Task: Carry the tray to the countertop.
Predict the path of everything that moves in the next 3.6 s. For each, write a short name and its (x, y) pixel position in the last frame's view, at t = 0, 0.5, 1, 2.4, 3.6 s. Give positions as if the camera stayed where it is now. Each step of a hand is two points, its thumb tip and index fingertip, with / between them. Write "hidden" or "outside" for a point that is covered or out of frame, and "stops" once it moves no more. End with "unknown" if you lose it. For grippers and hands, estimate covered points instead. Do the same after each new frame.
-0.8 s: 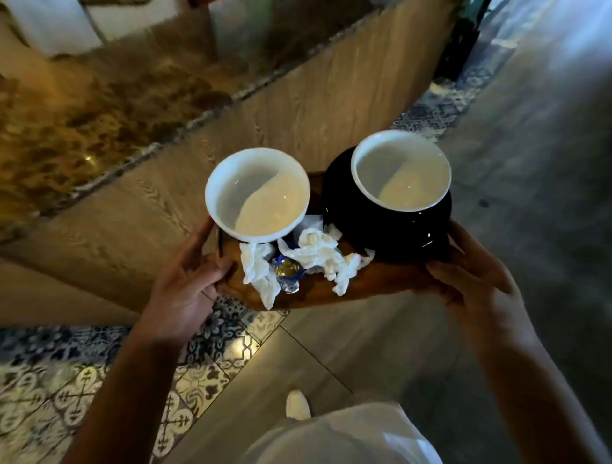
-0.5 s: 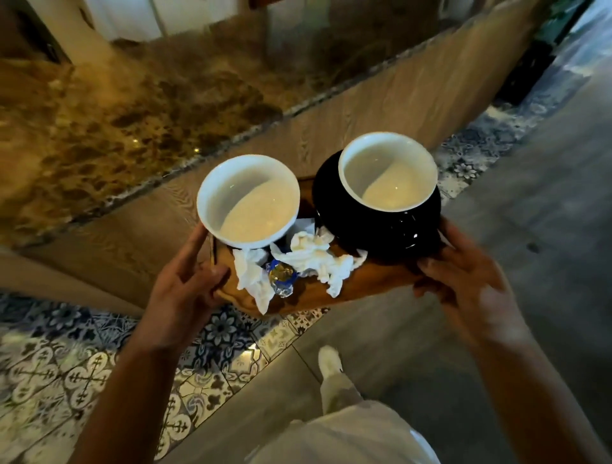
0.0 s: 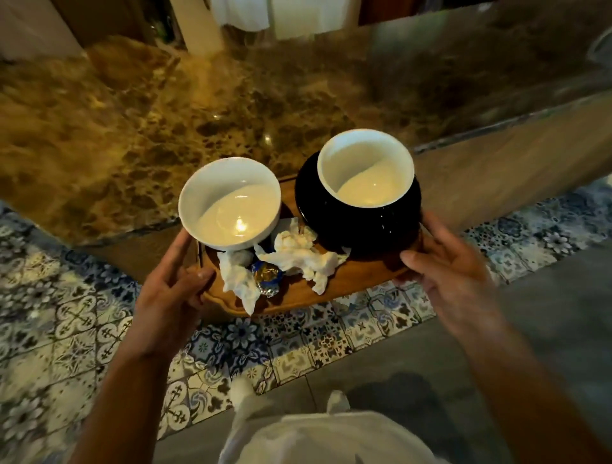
wooden tray with dishes and crumpled napkins: (310, 244) (185, 157) (175, 110) (177, 137) (172, 136)
left hand: (208, 277)/(198, 226) (106, 170)/(100, 131) (110, 128)/(110, 91) (120, 139)/(131, 117) (115, 137)/(132, 115)
right hand: (404, 261)/(409, 209) (257, 177)/(282, 144) (229, 121)/(255, 96) (215, 151)/(234, 135) (209, 150)/(234, 136)

